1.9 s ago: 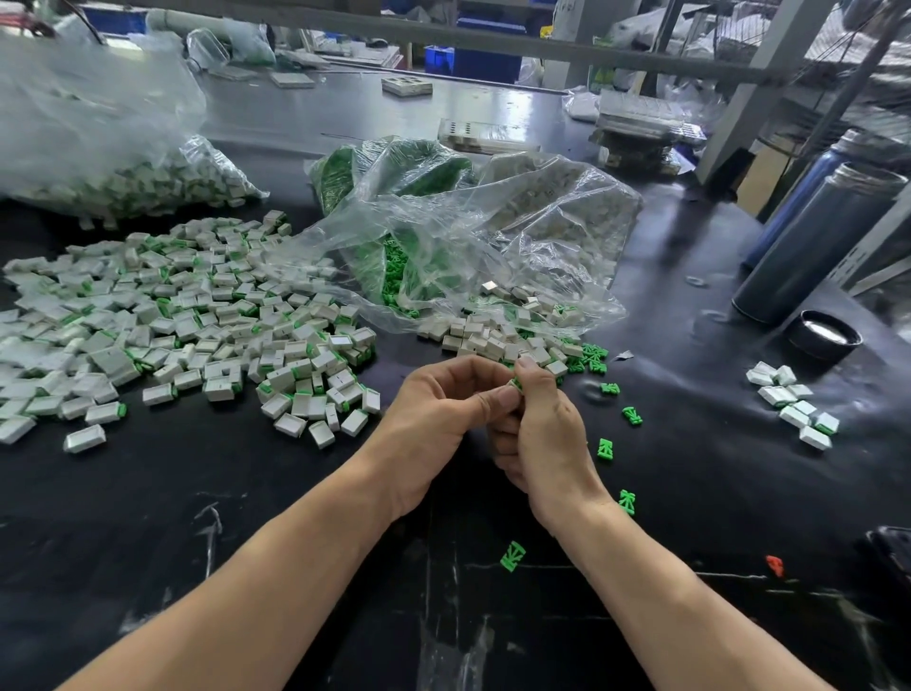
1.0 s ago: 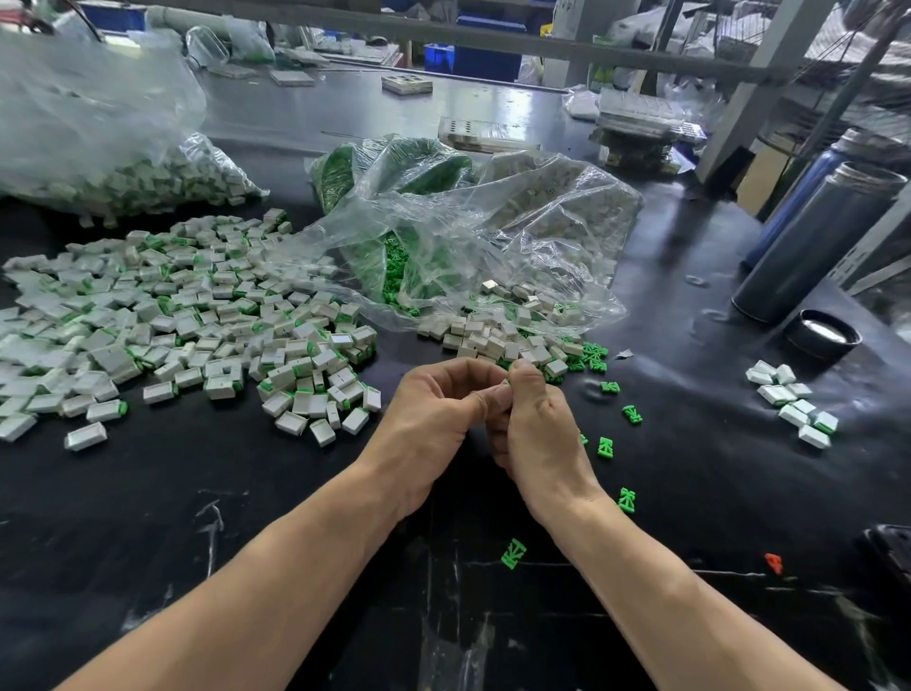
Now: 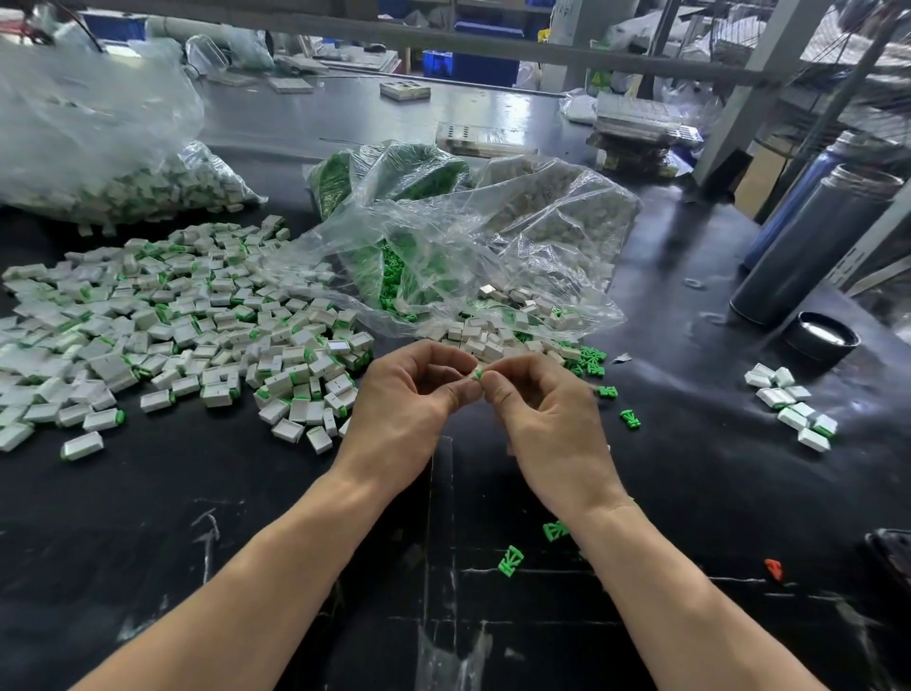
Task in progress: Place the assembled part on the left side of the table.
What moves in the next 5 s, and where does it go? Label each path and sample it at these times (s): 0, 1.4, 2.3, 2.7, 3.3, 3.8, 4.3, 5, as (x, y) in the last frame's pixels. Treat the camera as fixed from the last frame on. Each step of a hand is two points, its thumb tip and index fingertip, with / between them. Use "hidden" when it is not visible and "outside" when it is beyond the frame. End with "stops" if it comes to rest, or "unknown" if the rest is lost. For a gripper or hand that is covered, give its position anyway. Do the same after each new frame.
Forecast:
small white connector housing: hidden hidden (452, 383) (469, 382) (485, 370) (479, 370) (481, 374) (477, 397)
small green plastic clip: hidden hidden hidden (497, 374) (494, 359) (488, 372) (486, 371) (483, 396)
left hand: (479, 385)/(477, 371) (433, 393)/(476, 329) (465, 383)/(466, 364) (466, 390)/(488, 340) (483, 373)/(478, 355) (482, 376)/(474, 363) (480, 379)/(474, 365) (476, 401)/(482, 391)
right hand: (483, 375)/(482, 375) (543, 375)/(541, 340) (515, 358)/(517, 358) (503, 374)/(495, 360) (501, 365)/(501, 354) (487, 376)/(488, 369) (494, 371)/(490, 377) (486, 390)/(487, 401)

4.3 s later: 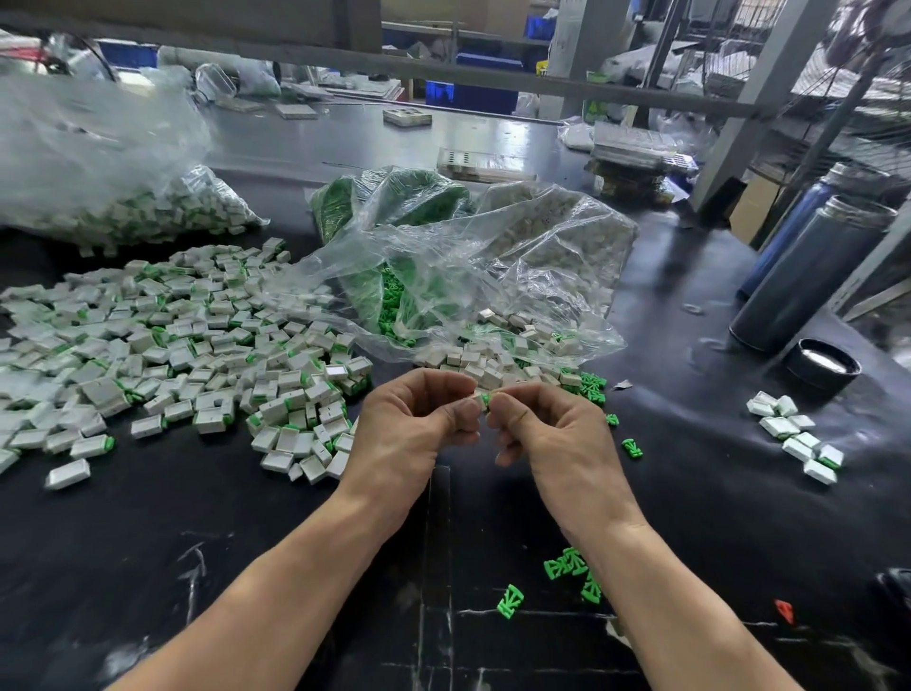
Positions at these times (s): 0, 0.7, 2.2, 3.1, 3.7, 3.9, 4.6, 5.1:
small white connector housing: (480, 402) (476, 426) (481, 407) (498, 408) (510, 408) (510, 408) (513, 405) (477, 406)
small green plastic clip: (485, 399) (482, 424) (488, 404) (501, 402) (515, 405) (513, 406) (516, 402) (499, 410)
left hand: (479, 407)/(473, 393) (475, 430)/(481, 420) (479, 412)/(487, 408) (499, 414)/(507, 410) (513, 417)/(517, 414) (515, 416)/(516, 414) (514, 413)/(515, 409) (482, 413)/(481, 400)
right hand: (493, 399)/(489, 405) (485, 418)/(486, 430) (505, 388)/(490, 411) (517, 374)/(458, 410) (520, 376)/(481, 427) (520, 378)/(474, 432) (533, 365)/(482, 439) (484, 393)/(481, 403)

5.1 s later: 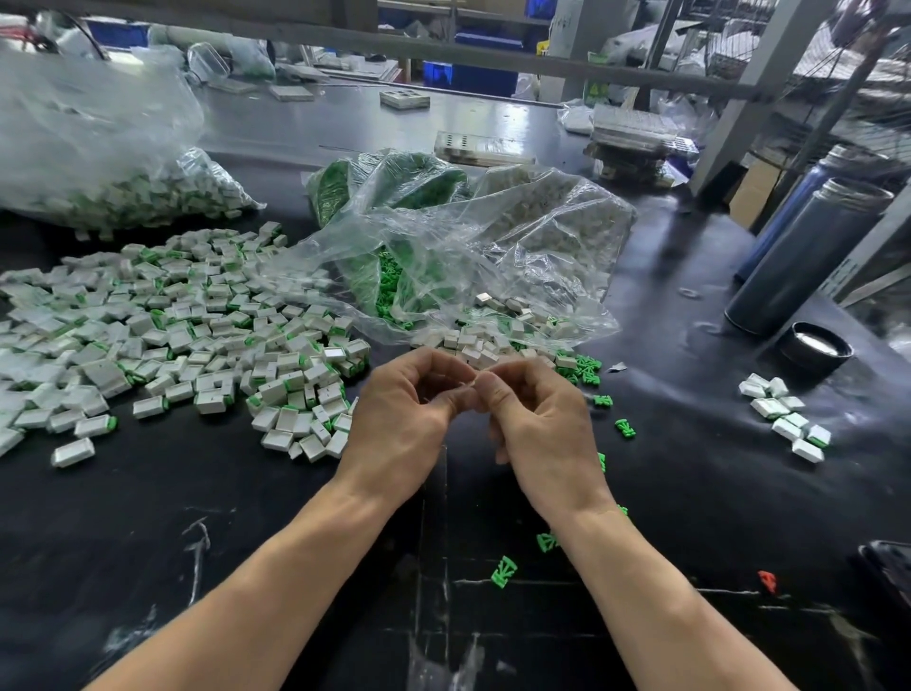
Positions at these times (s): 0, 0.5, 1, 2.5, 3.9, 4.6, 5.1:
small white connector housing: (473, 386) (465, 396) (459, 406) hidden hidden hidden hidden
small green plastic clip: (494, 390) (479, 397) (465, 404) hidden hidden hidden hidden
left hand: (478, 393)/(477, 380) (491, 404)/(482, 393) (471, 407)/(466, 388) (480, 409)/(452, 398) (482, 393)/(485, 379) (487, 394)/(489, 381) (479, 395)/(478, 376)
right hand: (480, 374)/(477, 383) (488, 379)/(483, 393) (525, 370)/(523, 378) (532, 409)/(552, 415) (487, 384)/(488, 364) (492, 380)/(494, 382) (496, 384)/(489, 385)

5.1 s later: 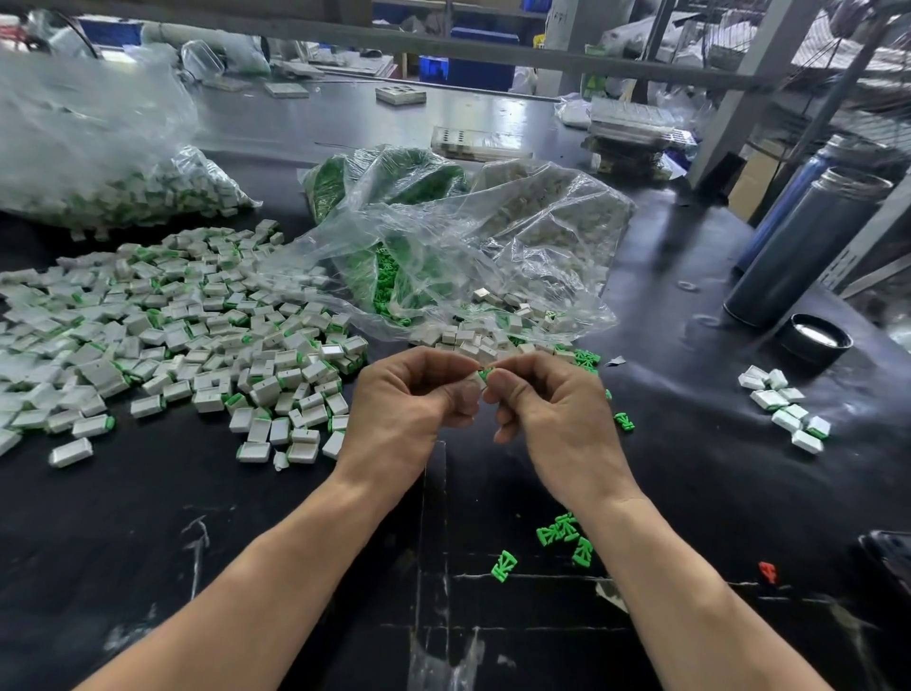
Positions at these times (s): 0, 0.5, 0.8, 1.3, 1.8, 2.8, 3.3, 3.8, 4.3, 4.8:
small white connector housing: (477, 380) (476, 399) (479, 390) (485, 375) (504, 383) (499, 388) (499, 386) (492, 380) (470, 391) hidden
small green plastic clip: (484, 375) (480, 393) (484, 385) (490, 369) (507, 380) (502, 383) (501, 382) (495, 376) hidden hidden
left hand: (477, 390)/(476, 371) (461, 409)/(480, 392) (464, 411)/(483, 389) (481, 379)/(483, 371) (510, 388)/(507, 388) (507, 389)/(506, 390) (508, 388)/(506, 389) (499, 380)/(493, 379) (481, 391)/(482, 382) (436, 386)/(429, 372)
right hand: (494, 379)/(487, 380) (489, 393)/(481, 405) (484, 396)/(478, 401) (515, 336)/(466, 408) (512, 357)/(466, 403) (521, 367)/(459, 394) (519, 371)/(458, 399) (520, 345)/(485, 414) (479, 368)/(473, 397) (462, 392)/(465, 410)

